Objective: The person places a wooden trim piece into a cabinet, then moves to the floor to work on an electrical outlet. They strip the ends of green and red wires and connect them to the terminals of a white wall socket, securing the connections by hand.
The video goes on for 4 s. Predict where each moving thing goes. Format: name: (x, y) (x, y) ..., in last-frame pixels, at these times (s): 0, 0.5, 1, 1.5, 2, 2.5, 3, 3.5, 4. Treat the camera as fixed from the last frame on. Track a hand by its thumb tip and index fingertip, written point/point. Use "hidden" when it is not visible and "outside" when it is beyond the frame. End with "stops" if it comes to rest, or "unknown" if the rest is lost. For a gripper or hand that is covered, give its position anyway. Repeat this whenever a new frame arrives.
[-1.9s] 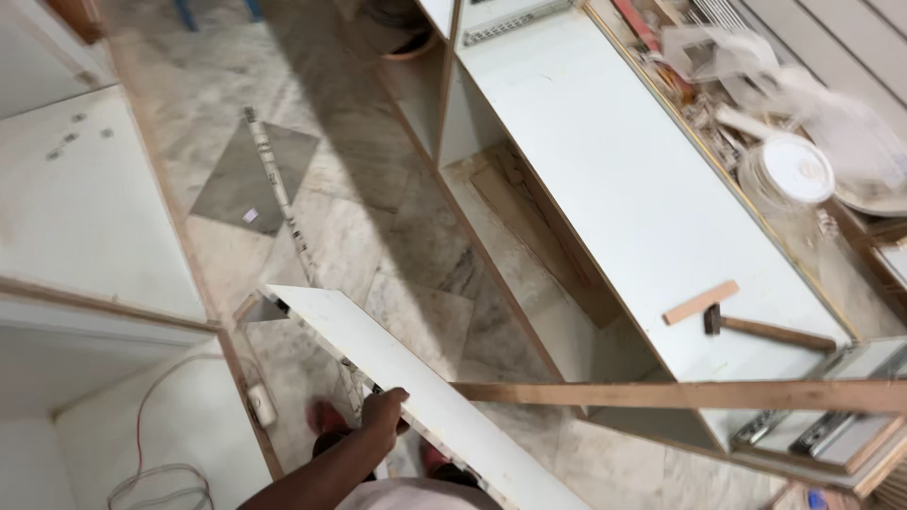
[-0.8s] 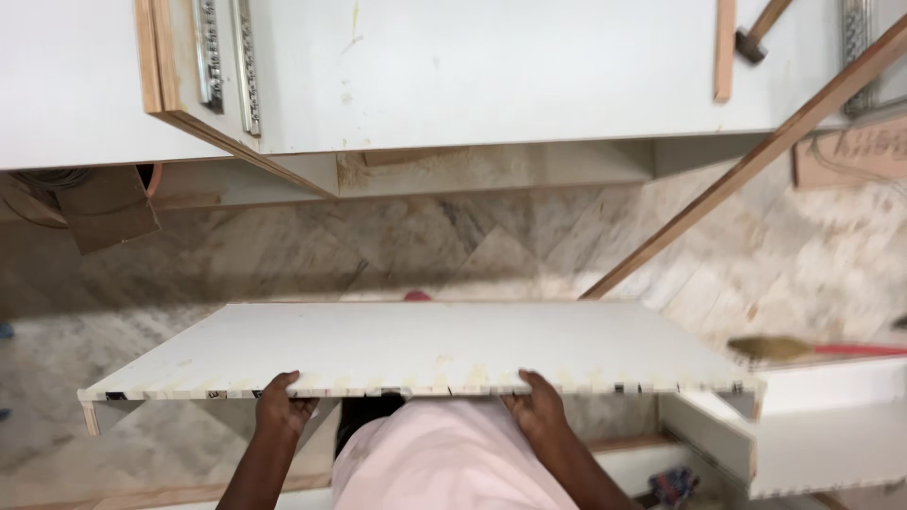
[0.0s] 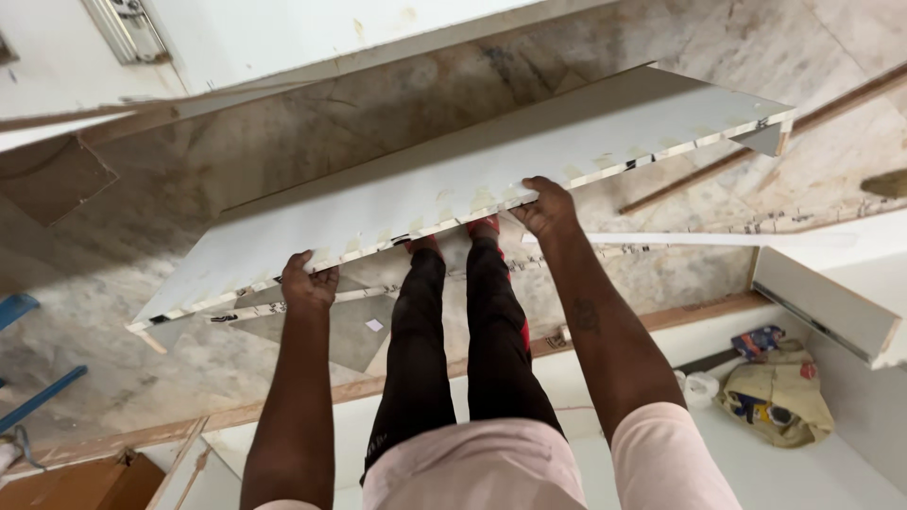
white laminated drawer panel: (453, 191) (462, 126) (456, 142) (199, 203) (200, 197) (444, 110) stops
long wooden trim strip: (796, 125) (796, 125) (796, 125) (796, 125) (796, 125) (796, 125) (796, 125) (796, 125) outside
left hand: (307, 250)/(310, 247) (326, 187)/(327, 184) (330, 169)/(338, 170) (304, 139)/(329, 138) (316, 141)/(339, 143) (433, 188)/(456, 197) (712, 235)/(748, 251) outside outside
right hand: (527, 180)/(523, 177) (543, 119)/(539, 115) (553, 95)/(546, 96) (558, 42)/(541, 45) (545, 53)/(534, 49) (505, 177)/(514, 155) (743, 277)/(742, 231) outside outside

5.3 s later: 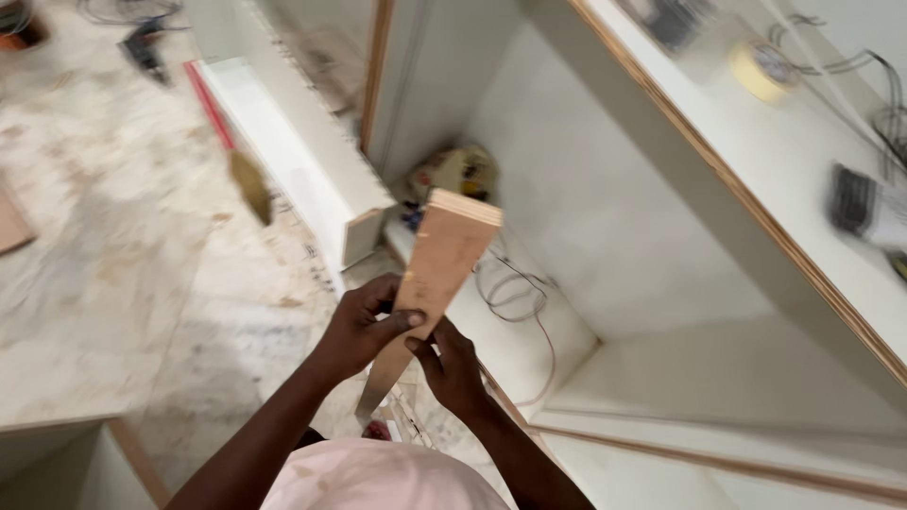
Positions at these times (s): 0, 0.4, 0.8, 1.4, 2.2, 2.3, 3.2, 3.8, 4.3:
long wooden trim strip: (421, 295) (574, 326) (637, 412) (755, 509) (767, 484) (785, 485) hidden hidden hidden
left hand: (418, 317)/(421, 293) (613, 373)/(611, 298) (676, 441)/(696, 375) outside outside/(830, 489) outside/(824, 482) (342, 246)/(364, 239) (36, 123)/(86, 139) outside
right hand: (408, 340)/(414, 317) (553, 367)/(557, 352) (607, 421)/(626, 425) outside outside outside (358, 245)/(341, 230) (63, 87)/(34, 87) outside

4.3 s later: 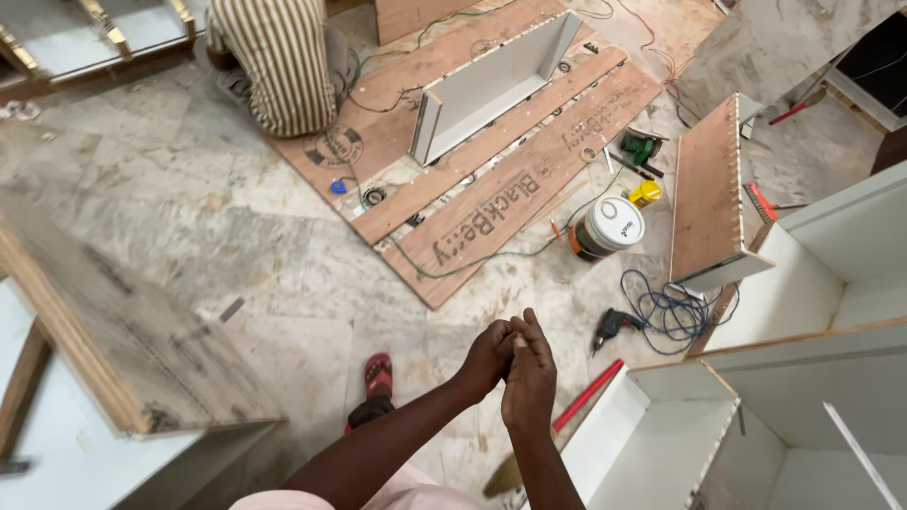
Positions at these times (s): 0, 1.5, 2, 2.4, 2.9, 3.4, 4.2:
left hand: (519, 332)/(522, 338) (591, 63)/(593, 75) outside outside outside outside outside
right hand: (527, 343)/(521, 323) (608, 38)/(602, 35) outside outside outside outside outside

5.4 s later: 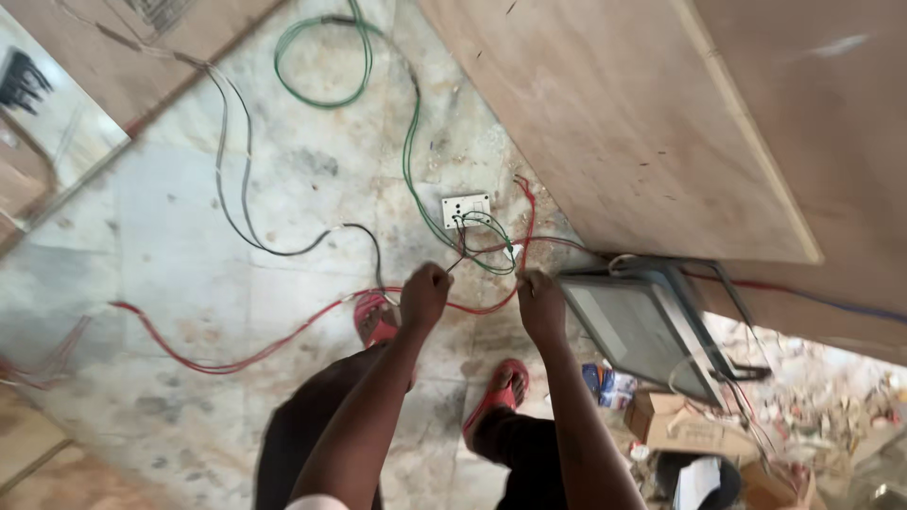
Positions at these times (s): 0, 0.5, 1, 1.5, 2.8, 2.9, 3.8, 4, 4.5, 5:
green twin wire: (415, 106) (426, 80) (417, 62) (414, 86) (405, 98) (404, 95) (411, 98) (411, 95) (371, 80) outside
black twin wire: (323, 235) (326, 209) (316, 198) (313, 213) (313, 202) (315, 202) (321, 209) (320, 213) (314, 211) (295, 221)
left hand: (451, 277)/(442, 280) (450, 224)/(445, 225) (464, 212)/(465, 220) (483, 229)/(482, 225) (450, 267)/(447, 263) (448, 254)/(444, 251) (454, 247)/(452, 249) (443, 242)/(444, 243) (338, 179)/(342, 182) (353, 105)/(357, 96)
right hand: (522, 278)/(523, 273) (492, 221)/(494, 213) (475, 208)/(478, 210) (500, 215)/(499, 212) (503, 213)/(501, 206) (512, 216)/(509, 210) (456, 252)/(448, 245) (455, 249)/(448, 243) (461, 244)/(462, 247) (457, 248)/(463, 257)

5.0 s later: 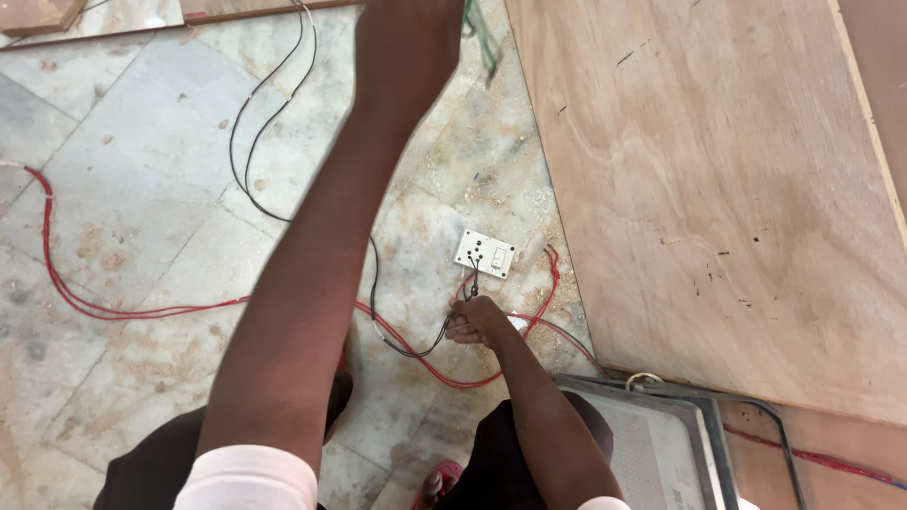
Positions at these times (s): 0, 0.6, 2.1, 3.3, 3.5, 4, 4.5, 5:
green twin wire: (482, 42) (350, 152) (357, 160) (367, 149) (365, 146) (448, 125) (441, 142) (442, 143)
black twin wire: (281, 218) (320, 225) (324, 227) (340, 210) (335, 217) (334, 216) (337, 223) (347, 222)
white socket and switch box: (485, 254) (485, 254) (486, 266) (490, 250) (492, 259) (493, 266) (495, 275) (495, 275)
left hand: (436, 41)/(445, 32) (470, 260)/(468, 262) (462, 276)/(457, 268) (469, 224)/(461, 225) (483, 185)/(484, 188) (495, 207)/(493, 195) (487, 219)/(496, 209) (507, 227)/(504, 230)
right hand: (451, 302)/(451, 317) (493, 261)/(487, 263) (480, 279)/(478, 283) (498, 262)/(497, 262) (499, 236)/(500, 233) (460, 227)/(461, 224) (522, 213)/(531, 202) (540, 219)/(536, 222)

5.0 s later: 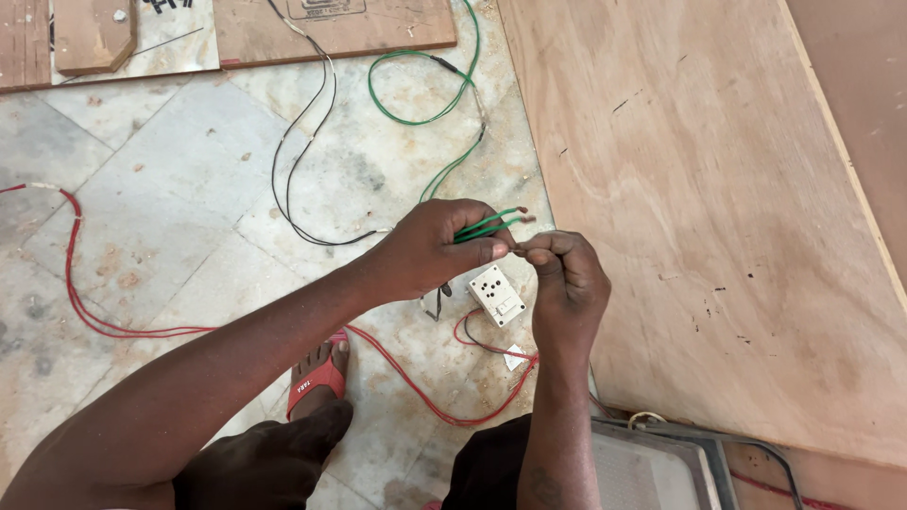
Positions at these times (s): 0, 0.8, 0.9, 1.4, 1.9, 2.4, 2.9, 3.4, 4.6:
left hand: (504, 250)/(503, 254) (520, 254)/(509, 253) (520, 254)/(510, 256) (508, 232)/(514, 240) (517, 240)/(517, 248) (528, 259)/(513, 251) (517, 232)/(515, 238) (524, 237)/(513, 239) (522, 280)/(523, 282)
right hand: (538, 245)/(534, 248) (542, 249)/(542, 253) (541, 251)/(540, 253) (543, 260)/(546, 254) (554, 256)/(560, 245) (555, 253)/(561, 248) (550, 253)/(561, 250) (554, 255)/(558, 249) (555, 273)/(550, 267)

